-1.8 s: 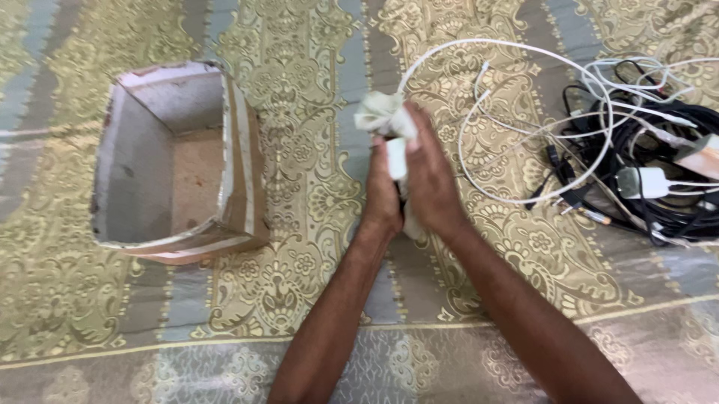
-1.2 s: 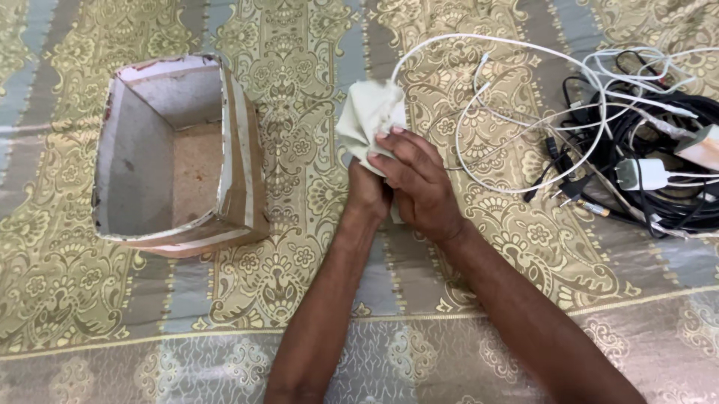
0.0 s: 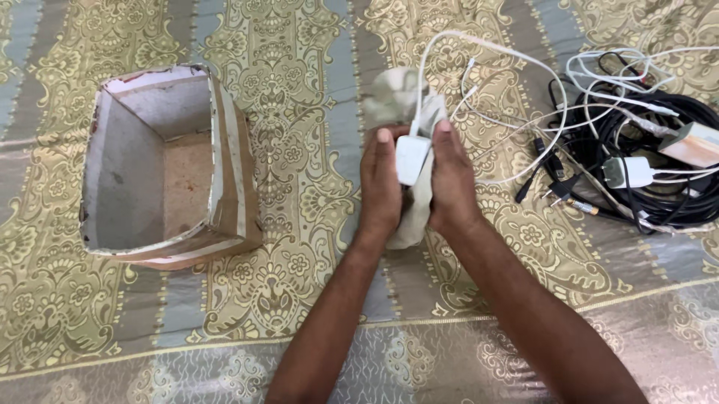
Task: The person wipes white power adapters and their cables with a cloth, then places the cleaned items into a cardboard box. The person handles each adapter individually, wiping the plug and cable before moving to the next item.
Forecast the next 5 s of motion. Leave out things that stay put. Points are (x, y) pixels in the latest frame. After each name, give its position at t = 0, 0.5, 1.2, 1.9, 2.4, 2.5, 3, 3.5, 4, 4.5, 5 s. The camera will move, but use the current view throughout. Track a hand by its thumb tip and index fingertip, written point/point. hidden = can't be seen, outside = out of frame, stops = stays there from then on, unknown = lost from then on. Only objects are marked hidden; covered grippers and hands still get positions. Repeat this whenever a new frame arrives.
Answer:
pale wiping cloth: (407, 135) (424, 141) (399, 175) (431, 110) (455, 144) (444, 148) (492, 118) (513, 109) (493, 97) (451, 125) (640, 46)
large white power adapter with cable: (411, 159) (402, 150) (371, 149) (331, 144) (332, 161) (358, 163) (334, 176) (319, 191) (318, 170) (312, 181) (315, 185)
left hand: (378, 137)/(407, 138) (412, 146)/(404, 136) (383, 129)/(376, 127) (331, 127)/(325, 122) (346, 155)/(335, 131) (381, 155)/(376, 134) (334, 130)/(334, 107) (342, 131)/(338, 125) (392, 183)/(392, 100) (417, 158)/(407, 151) (309, 119)/(301, 116)
right hand: (447, 126)/(424, 117) (433, 142)/(418, 138) (395, 161)/(398, 134) (475, 131)/(455, 107) (461, 145)/(454, 142) (444, 152)/(437, 144) (480, 126)/(471, 123) (505, 111)/(493, 111) (490, 107)/(494, 100) (456, 133)/(452, 119) outside/(690, 15)

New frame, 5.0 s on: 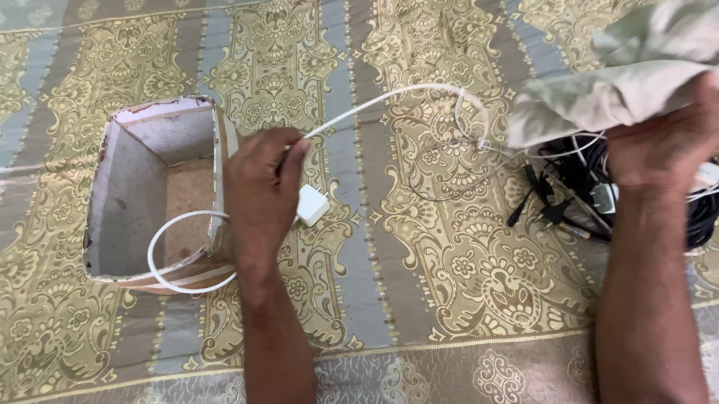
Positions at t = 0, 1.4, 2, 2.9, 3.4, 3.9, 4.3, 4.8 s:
pale wiping cloth: (618, 79) (461, 144) (465, 205) (424, 204) (485, 226) (412, 159) (451, 133) (405, 165)
large white power adapter with cable: (310, 205) hidden (330, 205) (323, 187) (321, 181) (360, 164) (441, 195) (397, 185)
left hand: (305, 142)/(298, 139) (356, 141)/(354, 137) (328, 131)/(326, 125) (332, 151)/(342, 156) (326, 206)/(304, 184) (335, 149)/(377, 160) (416, 180)/(444, 156) (368, 157)/(391, 131)
right hand: (703, 83)/(666, 49) (482, 134)/(472, 125) (695, 201)/outside (402, 250)/(406, 191) (495, 289)/(490, 263) (409, 211)/(435, 144) (482, 123)/(456, 117) (414, 212)/(419, 165)

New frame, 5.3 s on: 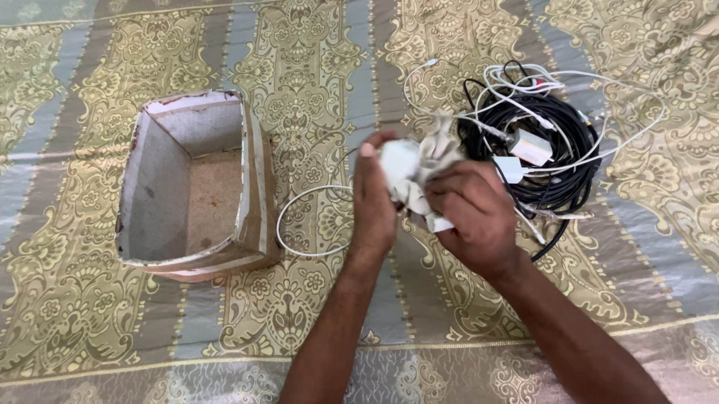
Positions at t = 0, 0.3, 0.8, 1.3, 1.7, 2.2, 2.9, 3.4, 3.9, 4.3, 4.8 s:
pale wiping cloth: (433, 174) (409, 168) (419, 167) (433, 166) (429, 201) (434, 213) (544, 162) (466, 182) (488, 161) (490, 169) (528, 165)
large white power adapter with cable: (399, 160) (378, 169) (390, 163) (402, 162) (414, 160) (409, 165) (265, 146) (360, 180) (355, 179) (350, 179) (343, 182)
left hand: (362, 148)/(389, 135) (413, 164)/(416, 144) (359, 165)/(398, 150) (415, 169)/(431, 151) (370, 159)/(380, 152) (378, 155)/(391, 145) (257, 135)/(271, 137) (443, 195)/(443, 186) (408, 175)/(410, 175) (345, 157)/(331, 131) (359, 173)/(345, 135)
right hand: (433, 192)/(437, 186) (422, 198)/(421, 176) (422, 216)/(420, 187) (448, 155)/(432, 125) (422, 187)/(415, 163) (420, 196)/(410, 202) (526, 174)/(512, 166) (460, 200)/(460, 193) (477, 162)/(463, 125) (492, 170)/(484, 172) (519, 156)/(507, 161)

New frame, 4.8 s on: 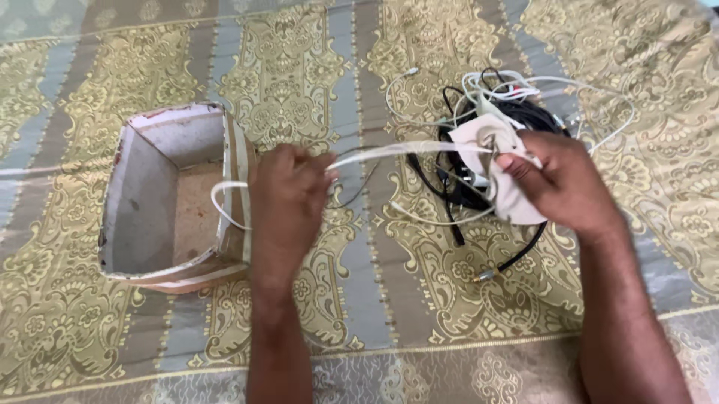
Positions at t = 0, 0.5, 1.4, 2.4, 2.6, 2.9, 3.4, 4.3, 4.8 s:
pale wiping cloth: (500, 166) (447, 196) (534, 175) stops
large white power adapter with cable: (322, 187) (313, 190) (312, 183) (467, 194) (556, 160) (490, 180) (440, 237) (559, 174) (440, 233)
left hand: (339, 179)/(325, 141) (396, 196)/(401, 174) (371, 303)/(385, 244) (342, 185)/(335, 164) (301, 182)/(306, 175) (351, 191)/(356, 189) (394, 177)/(388, 168) (337, 169)/(337, 160) (415, 210)/(413, 193)
right hand: (494, 158)/(483, 163) (454, 199)/(462, 203) (574, 128)/(582, 107) (460, 140)/(456, 155) (564, 107)/(545, 120) (511, 125)/(501, 137) (423, 192)/(414, 208) (597, 105)/(586, 125) (428, 180)/(419, 197)

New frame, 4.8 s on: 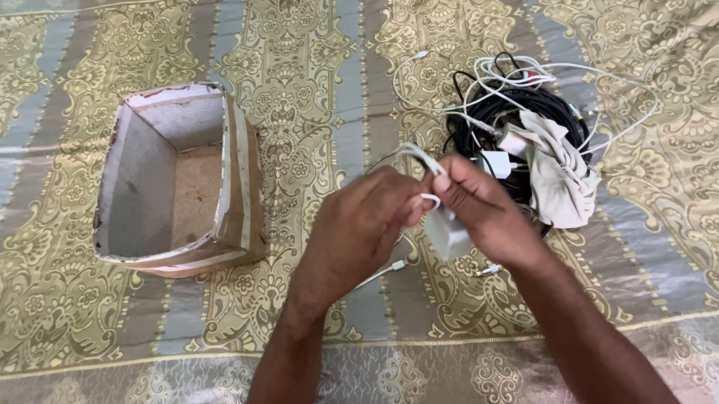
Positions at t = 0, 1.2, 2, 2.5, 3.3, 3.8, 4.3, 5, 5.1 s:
pale wiping cloth: (557, 171) (557, 171) (557, 171) (557, 167) (557, 164) outside outside (389, 141) (367, 120)
large white power adapter with cable: (447, 233) (445, 253) (454, 226) (158, 162) (208, 152) stops
small white power adapter with cable: (497, 164) (497, 164) (497, 164) (497, 164) (497, 164) (505, 163) (516, 65) hidden hidden
left hand: (421, 209)/(420, 191) (404, 178)/(396, 162) (408, 165)/(447, 170) (194, 160)/(182, 148) (441, 120)/(425, 133) (520, 139)/(508, 145) (508, 54)/(510, 55) (406, 143)/(417, 126) (361, 137)/(383, 122)
right hand: (436, 176)/(426, 194) (447, 182)/(426, 213) (481, 166)/(459, 175) (514, 139)/(510, 153) (544, 161)/(568, 136) outside outside (406, 168)/(396, 141) (408, 175)/(394, 152)

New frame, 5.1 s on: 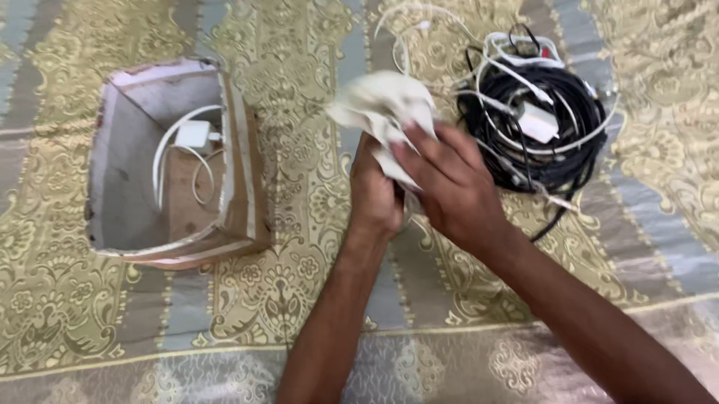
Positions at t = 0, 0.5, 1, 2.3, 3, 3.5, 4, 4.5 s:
pale wiping cloth: (384, 118) (384, 151) (549, 81) (472, 150) (472, 163) (472, 162) (428, 187) (486, 138)
small white power adapter with cable: hidden hidden (414, 155) (424, 155) (426, 166) (398, 147) (406, 152) (438, 173)
left hand: (370, 135)/(392, 121) (388, 147)/(417, 135) (394, 142)/(426, 139) (414, 146)/(441, 133) (407, 150)/(427, 144) (368, 139)/(401, 117) (384, 150)/(409, 149) (421, 154)/(449, 156)
right hand: (419, 176)/(406, 151) (391, 150)/(363, 137) (567, 108)/(631, 74) (474, 152)/(477, 124) (465, 164)/(463, 139) (453, 164)/(466, 134) (422, 181)/(426, 136) (466, 148)/(478, 115)

